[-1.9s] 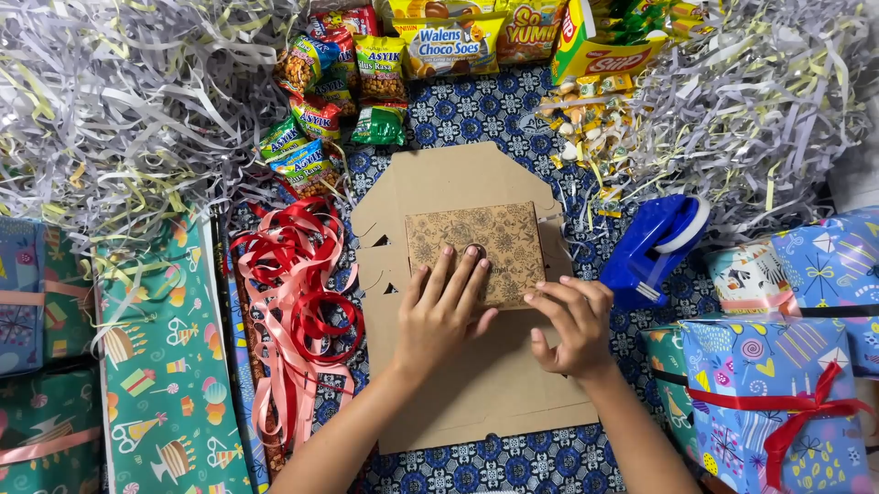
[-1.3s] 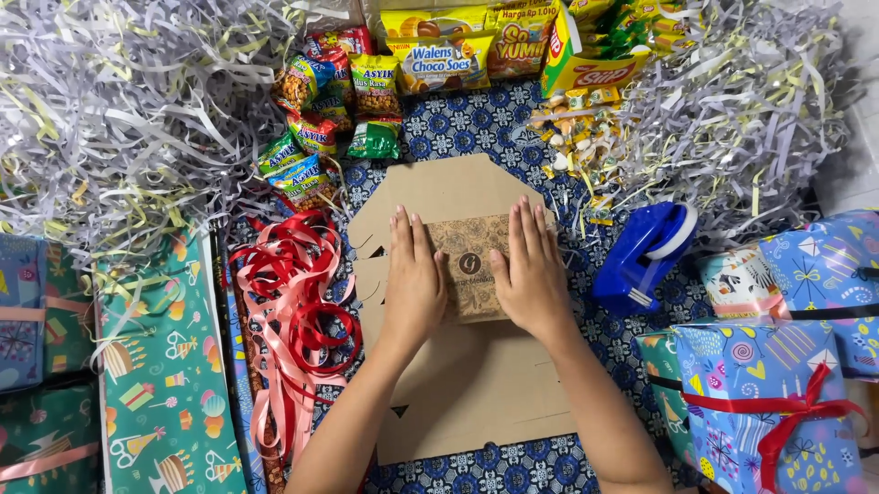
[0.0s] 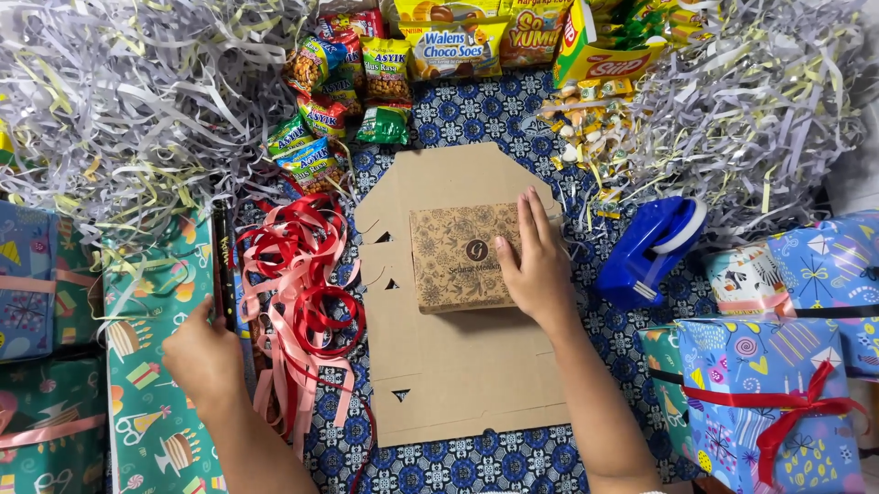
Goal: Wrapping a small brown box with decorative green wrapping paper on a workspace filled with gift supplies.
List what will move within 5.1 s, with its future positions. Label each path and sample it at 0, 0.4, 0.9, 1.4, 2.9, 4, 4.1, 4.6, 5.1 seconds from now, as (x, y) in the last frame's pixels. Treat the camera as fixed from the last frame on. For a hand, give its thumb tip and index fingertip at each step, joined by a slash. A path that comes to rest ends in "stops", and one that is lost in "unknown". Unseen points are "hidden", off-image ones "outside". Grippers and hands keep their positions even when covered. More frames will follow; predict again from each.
small brown patterned box: (470, 257) (471, 257) (473, 258) (576, 224) (487, 314) (493, 285) (488, 278) (484, 269) (442, 273)
green birthday wrapping paper sheet: (162, 354) (173, 338) (286, 331) (376, 283) (421, 249) (423, 262) (428, 273) (419, 284) (419, 284)
left hand: (216, 323)/(207, 306) (162, 355)/(156, 336) (237, 413)/(231, 383) (346, 341)/(355, 314) (444, 168)/(444, 179) (428, 282)/(438, 265) (428, 292)/(438, 275) (407, 314)/(419, 266) (365, 254)/(378, 231)
right hand: (499, 237)/(519, 194) (495, 239)/(520, 197) (491, 335)/(484, 252) (581, 303)/(632, 250) (547, 354)/(507, 313) (541, 327)/(530, 284) (531, 322)/(520, 283) (532, 317)/(497, 279) (497, 312)/(451, 282)

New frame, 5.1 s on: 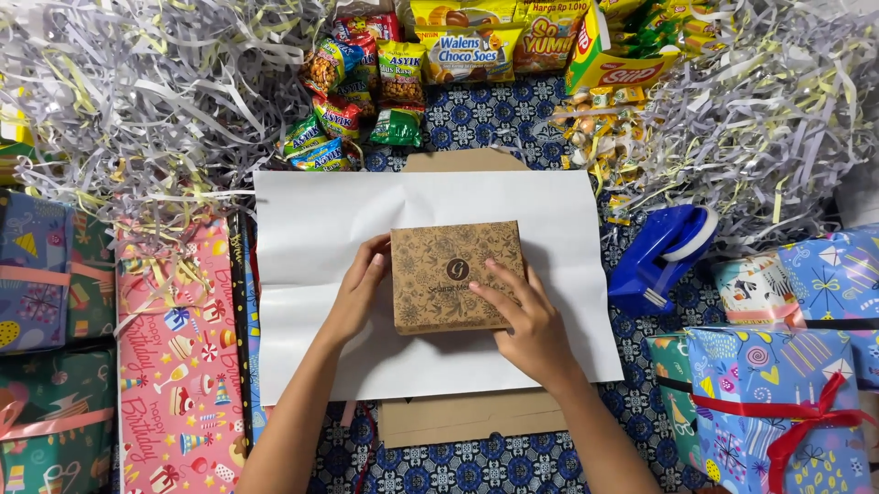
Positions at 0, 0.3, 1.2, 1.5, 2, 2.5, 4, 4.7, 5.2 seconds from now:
small brown patterned box: (457, 276) (448, 278) (452, 280) (449, 282) (473, 281) (456, 275) (443, 290) stops
green birthday wrapping paper sheet: (434, 285) (434, 285) (433, 286) (431, 286) (434, 280) (433, 269) (431, 265) (425, 265) (433, 267)
left hand: (382, 255)/(394, 232) (411, 272)/(384, 227) (479, 311)/(478, 266) (480, 315)/(475, 270) (451, 321)/(502, 302) (408, 318)/(464, 299) (405, 398)/(409, 393) (376, 399)/(388, 392) (357, 388)/(372, 382)
right hand: (510, 317)/(467, 286) (500, 322)/(460, 291) (590, 335)/(627, 284) (591, 328)/(600, 279) (561, 456)/(529, 405) outside/(443, 489) (593, 401)/(530, 379) (572, 388)/(562, 385) (584, 421)/(558, 388)

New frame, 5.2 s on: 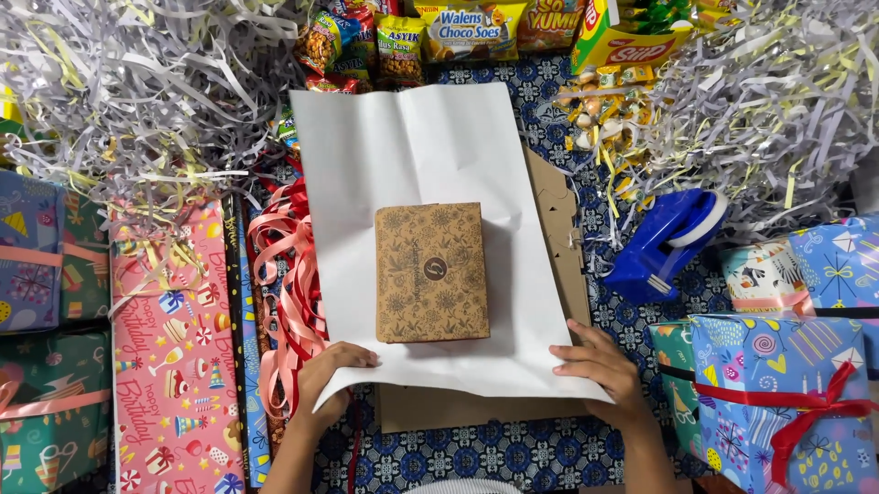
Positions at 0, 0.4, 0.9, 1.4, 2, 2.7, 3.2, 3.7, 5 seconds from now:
small brown patterned box: (431, 272) (431, 272) (441, 280) (444, 283) (453, 282) (453, 277) (448, 289) (489, 296) (479, 267)
green birthday wrapping paper sheet: (430, 250) (428, 239) (429, 242) (427, 258) (409, 277) (414, 267) (419, 274) (447, 259) (456, 254)
left hand: (351, 371)/(367, 366) (348, 335)/(340, 321) (455, 345)/(443, 300) (395, 308)/(472, 289) (479, 326)/(479, 274) (449, 328)/(502, 247) (475, 355)/(473, 251) (482, 291)/(495, 261) (462, 316)/(463, 279)
right hand: (582, 407)/(557, 374) (573, 333)/(562, 338) (576, 331)/(587, 314) (588, 329)/(586, 322) (597, 345)/(597, 332) (601, 346)/(600, 336) (605, 352)/(608, 343) (603, 319)/(613, 317) (641, 294)/(629, 260)

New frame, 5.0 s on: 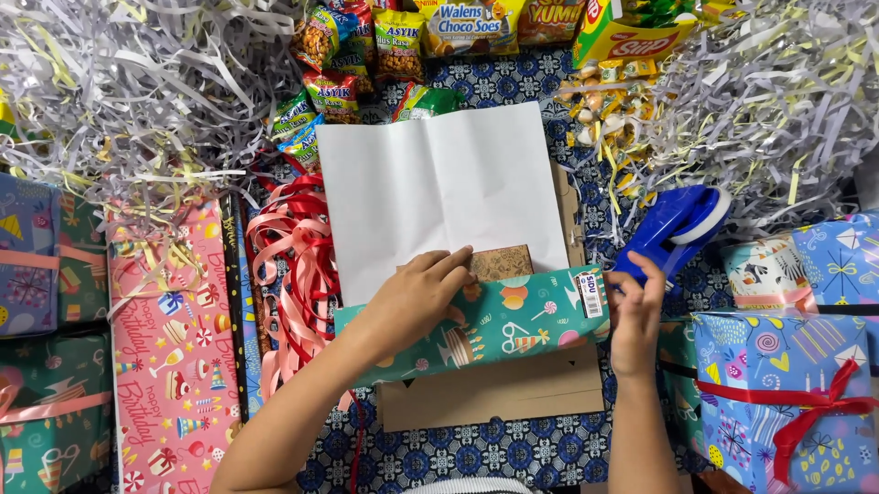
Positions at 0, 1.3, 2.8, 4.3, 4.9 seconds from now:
small brown patterned box: (482, 270) (483, 263) (453, 267) hidden hidden
green birthday wrapping paper sheet: (457, 254) (455, 251) (450, 240) (479, 282) (481, 290)
left hand: (465, 317)/(465, 280) (458, 306)/(461, 259) (494, 361)/(473, 299) (485, 320)/(475, 295) (458, 316)/(467, 291)
right hand: (644, 293)/(632, 259) (452, 329)/(465, 277) (494, 265)/(477, 227) (550, 255)/(506, 260) (514, 303)/(476, 303)

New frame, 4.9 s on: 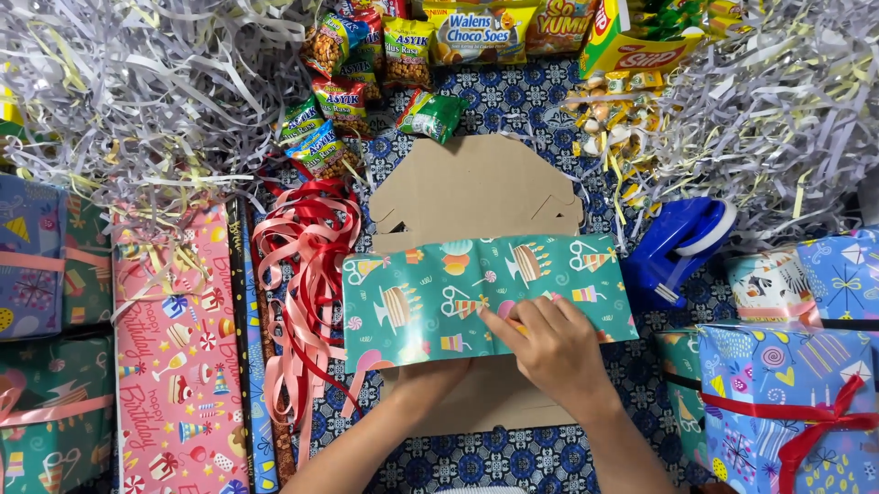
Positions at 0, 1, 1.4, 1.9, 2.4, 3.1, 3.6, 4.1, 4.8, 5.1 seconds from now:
left hand: (463, 325)/(472, 299) (482, 401)/(460, 364) (461, 319)/(485, 294) (437, 322)/(468, 297) (435, 320)/(466, 299) (454, 333)/(466, 297) (350, 250)/(351, 252) (358, 253)/(351, 239) (459, 326)/(438, 292) (470, 355)/(494, 332)
right hand: (521, 314)/(483, 313) (512, 336)/(488, 309) (513, 341)/(500, 306) (587, 256)/(603, 242) (601, 251)/(604, 230) (459, 318)/(453, 270) (460, 318)/(444, 272) (460, 318)/(444, 272) (459, 313)/(449, 269) (534, 305)/(526, 256)

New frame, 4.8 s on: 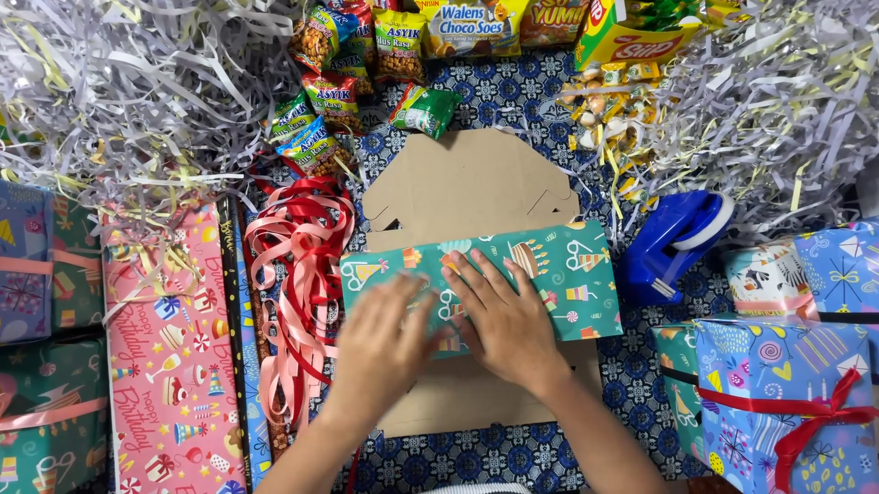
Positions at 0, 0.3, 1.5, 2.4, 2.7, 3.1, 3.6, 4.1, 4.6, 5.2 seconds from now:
green birthday wrapping paper sheet: (481, 291) (482, 293) (476, 276) (474, 275) (476, 274) (474, 274) (476, 271) (474, 263) (476, 257) (476, 254)
left hand: (454, 326)/(432, 292) (465, 355)/(490, 332) (460, 328)/(468, 324) (488, 331)/(504, 319) (489, 329)/(504, 319) (489, 330)/(503, 317) (487, 328)/(502, 315) (475, 308)/(480, 313) (385, 314)/(356, 304) (361, 308)/(352, 318)
right hand: (454, 312)/(443, 268) (530, 303)/(521, 255) (487, 330)/(489, 334) (606, 233)/(626, 221) (615, 229)/(630, 219) (597, 311)/(614, 277) (591, 333)/(624, 282) (491, 324)/(479, 315) (492, 310)/(481, 310) (489, 312)/(482, 310)

